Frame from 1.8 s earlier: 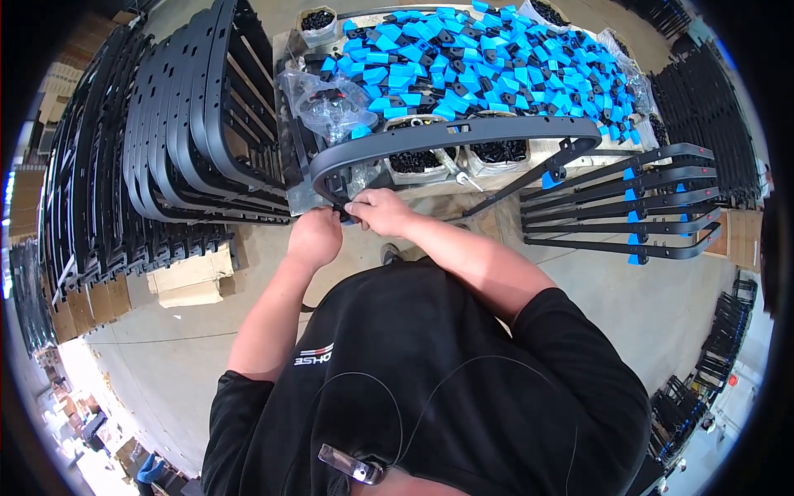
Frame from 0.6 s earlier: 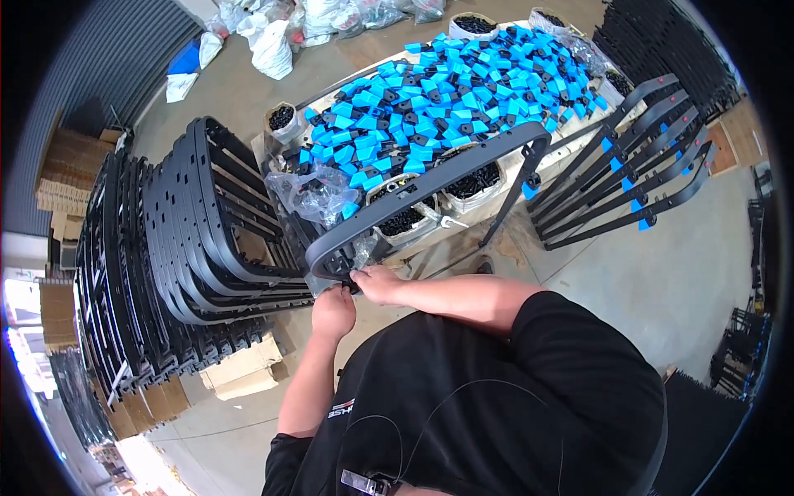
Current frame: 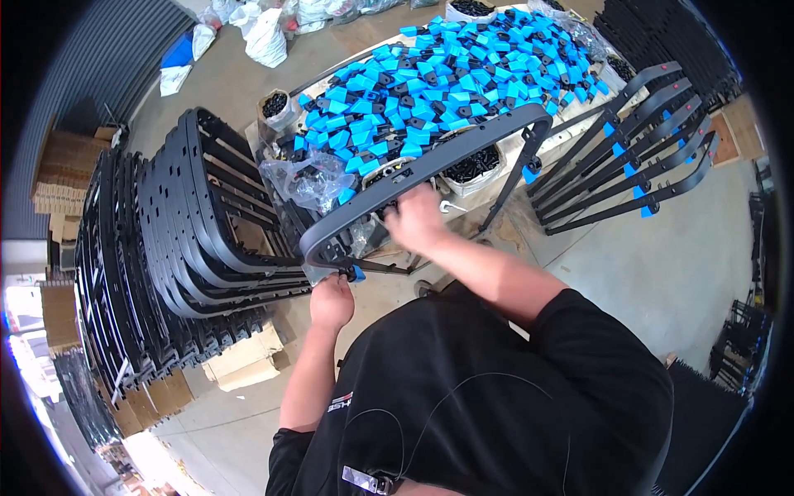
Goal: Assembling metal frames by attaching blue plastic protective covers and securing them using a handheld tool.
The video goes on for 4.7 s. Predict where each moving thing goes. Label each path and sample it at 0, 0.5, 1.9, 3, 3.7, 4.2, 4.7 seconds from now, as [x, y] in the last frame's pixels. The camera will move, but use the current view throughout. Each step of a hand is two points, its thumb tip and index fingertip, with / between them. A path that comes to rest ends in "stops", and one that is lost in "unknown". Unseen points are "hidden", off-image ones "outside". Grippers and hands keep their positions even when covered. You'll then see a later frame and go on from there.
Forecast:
silver ratchet wrench: [444, 206] [425, 205] [490, 282] [370, 275] [372, 297] [368, 275] [378, 294]
yellow and black T-handle hex key: [389, 171] [389, 171] [335, 270] [339, 276] stops
left hand: [343, 278]/[341, 284] [355, 283]/[346, 280] [332, 269]/[329, 269] [333, 272]/[334, 273] stops
right hand: [390, 212]/[398, 197] [433, 216]/[445, 208] [480, 296]/[491, 290] [372, 288]/[377, 280] [353, 281]/[357, 289] [372, 288]/[379, 284] [369, 294]/[373, 289]

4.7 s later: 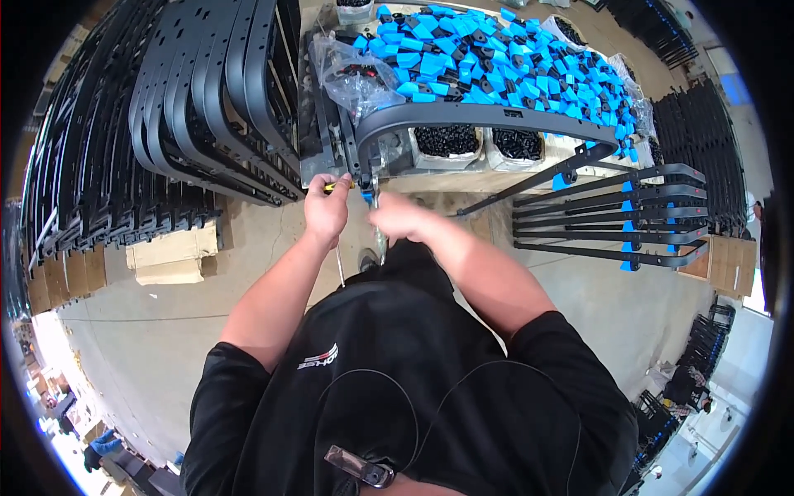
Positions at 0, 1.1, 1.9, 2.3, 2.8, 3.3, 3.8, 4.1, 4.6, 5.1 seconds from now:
silver ratchet wrench: [378, 223] [378, 199] [378, 195] [376, 191] [370, 194] [371, 195] [369, 218] [370, 217] [390, 206] [482, 212]
yellow and black T-handle hex key: [333, 191] [332, 193] [329, 191] [327, 189] [327, 191] [328, 191] [320, 196] [317, 193] [326, 189] [321, 210]
left hand: [346, 178]/[341, 184] [346, 180]/[339, 187] [343, 179]/[340, 188] [339, 178]/[334, 185] [337, 178]/[332, 185] [340, 181]/[333, 188] [348, 224]/[332, 213] [345, 197]/[341, 199] [348, 187]/[339, 191] [327, 222]/[328, 225]
right hand: [369, 219]/[372, 216] [373, 215]/[384, 203] [378, 220]/[384, 209] [374, 224]/[382, 211] [377, 231]/[383, 204] [377, 231]/[383, 211] [366, 244]/[376, 228] [363, 249]/[378, 231] [383, 224]/[385, 222] [477, 233]/[476, 221]

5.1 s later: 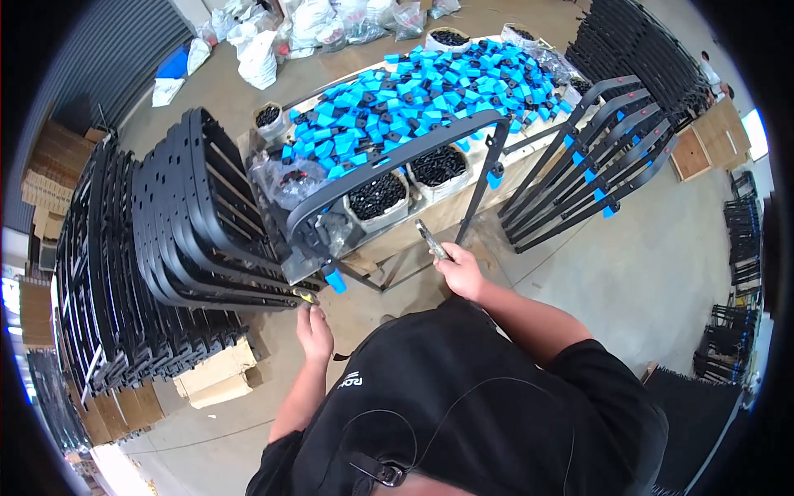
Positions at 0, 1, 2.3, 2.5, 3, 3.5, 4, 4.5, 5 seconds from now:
silver ratchet wrench: [433, 243] [470, 187] [495, 168] [498, 196] [497, 165] [508, 211] hidden hidden hidden
yellow and black T-handle hex key: [305, 296] [500, 189] [493, 175] [494, 172] [504, 167] [500, 169] [493, 168] stops
left hand: [313, 304]/[316, 306] [470, 196]/[465, 196] [483, 167]/[493, 174] [498, 206]/[487, 208] [498, 179]/[505, 186] [501, 203]/[490, 212] [493, 198]/[492, 205] [492, 198]/[488, 207] [487, 198]/[478, 207]
right hand: [436, 263]/[433, 253] [506, 192]/[501, 188] [501, 160]/[495, 171] [498, 158]/[495, 172] [495, 167]/[502, 170] [492, 168]/[495, 170] [484, 169]/[493, 171] stops

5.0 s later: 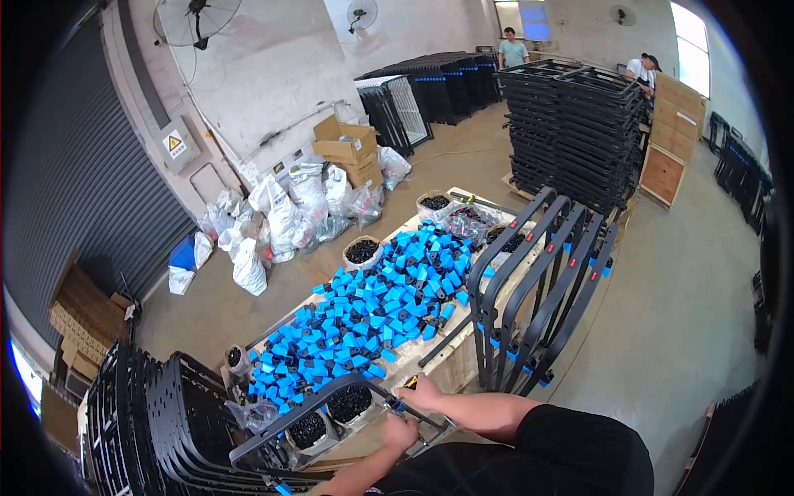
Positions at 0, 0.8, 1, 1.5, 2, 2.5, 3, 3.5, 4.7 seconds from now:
black U-shaped metal frame: [298, 412] [298, 412] [298, 412] [298, 412] [298, 412] [298, 412] [292, 426] [284, 438] [277, 434]
silver ratchet wrench: hidden [402, 416] [404, 418] [335, 433] [310, 449] stops
yellow and black T-handle hex key: [411, 383] [422, 387] [418, 386] [411, 386] [400, 433] [307, 424] stops
left hand: [407, 415]/[402, 423] [415, 418]/[400, 421] [416, 420]/[401, 420] [352, 436]/[350, 437] [328, 470]/[322, 468] outside [293, 476]/[294, 480] [293, 481]/[294, 485] [294, 483]/[294, 490]
right hand: [395, 391]/[416, 383] [431, 419]/[438, 414] [424, 406]/[429, 405] [406, 400]/[412, 376] [396, 442]/[396, 431] [352, 447]/[355, 434] [400, 402]/[417, 395] [403, 413]/[413, 406] [399, 408]/[411, 414]

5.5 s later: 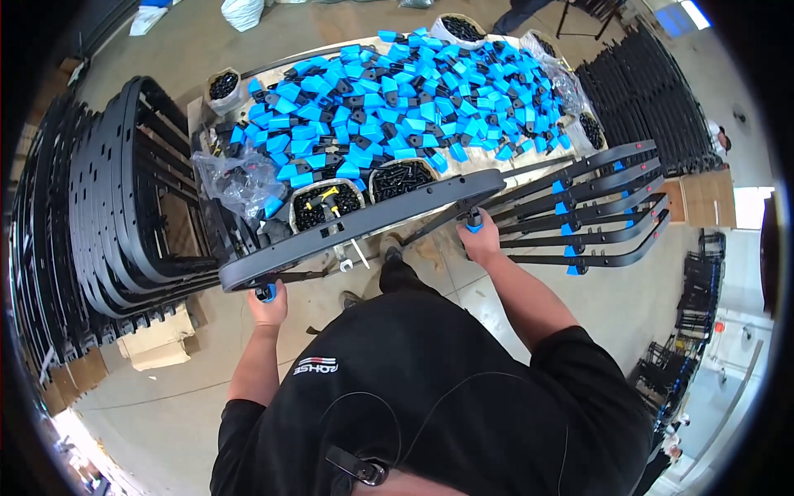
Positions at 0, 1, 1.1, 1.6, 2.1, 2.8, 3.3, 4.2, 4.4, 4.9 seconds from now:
black U-shaped metal frame: [331, 231] [317, 222] [330, 215] [349, 214] [343, 215] [340, 215] [347, 227] [334, 230] stops
blue and black plastic cover: [266, 293] [267, 291] [266, 290] [263, 292] [275, 306] [263, 302] [269, 295] [272, 289] stops
left hand: [281, 280]/[274, 272] [277, 283]/[268, 273] [280, 279]/[270, 270] [274, 276]/[262, 281] [283, 289]/[282, 290] [280, 292]/[275, 299] [287, 286]/[277, 280] [195, 271]/[186, 254] outside unknown
right hand: [459, 227]/[470, 216] [498, 205]/[514, 190] [511, 184]/[524, 166] [306, 132]/[311, 122] [313, 145]/[319, 138] [307, 148]/[310, 141] [310, 160]/[317, 154] [310, 160]/[315, 152] [305, 156]/[313, 151] [317, 151]/[322, 146]

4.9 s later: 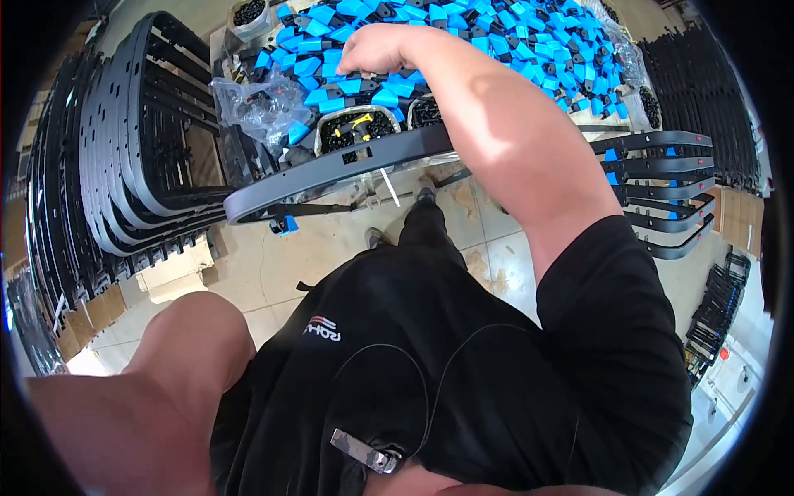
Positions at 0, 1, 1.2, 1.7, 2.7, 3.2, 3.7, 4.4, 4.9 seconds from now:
black U-shaped metal frame: [355, 159] [355, 159] [355, 159] [355, 159] [355, 159] [355, 159] [355, 159] [372, 174] [423, 295]
blue and black plastic cover: [285, 224] [285, 224] [285, 224] [285, 224] [285, 224] hidden hidden [282, 261] hidden
blue and black plastic cover: hidden hidden hidden hidden hidden hidden hidden [524, 192] [551, 266]
small red and black plastic insert: hidden hidden hidden hidden [256, 121] [352, 152] [349, 158] [349, 181] [416, 296]
right hand: [332, 76]/[338, 72] [320, 81]/[327, 76] [321, 82]/[334, 77] [321, 87]/[329, 80] [324, 83]/[331, 75] [322, 76]/[329, 71] [318, 74]/[326, 69] [319, 77]/[332, 69] [405, 199]/[414, 190]

